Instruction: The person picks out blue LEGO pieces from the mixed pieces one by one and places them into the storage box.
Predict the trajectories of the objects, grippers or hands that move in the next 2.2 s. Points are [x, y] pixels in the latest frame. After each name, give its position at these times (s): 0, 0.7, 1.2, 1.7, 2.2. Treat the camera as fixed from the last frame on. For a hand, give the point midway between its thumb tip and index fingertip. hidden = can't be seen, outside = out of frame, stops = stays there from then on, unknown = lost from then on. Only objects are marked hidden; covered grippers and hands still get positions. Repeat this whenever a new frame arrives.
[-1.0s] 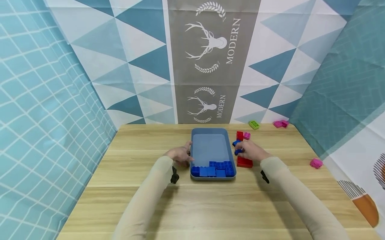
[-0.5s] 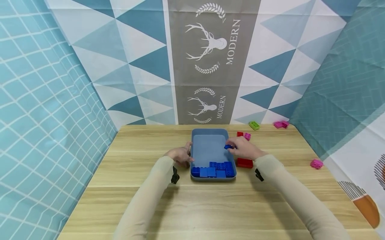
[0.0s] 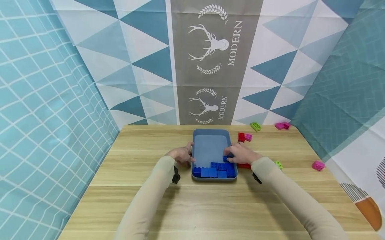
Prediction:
right hand: [223, 159] [224, 161] [237, 143] [236, 146] unknown

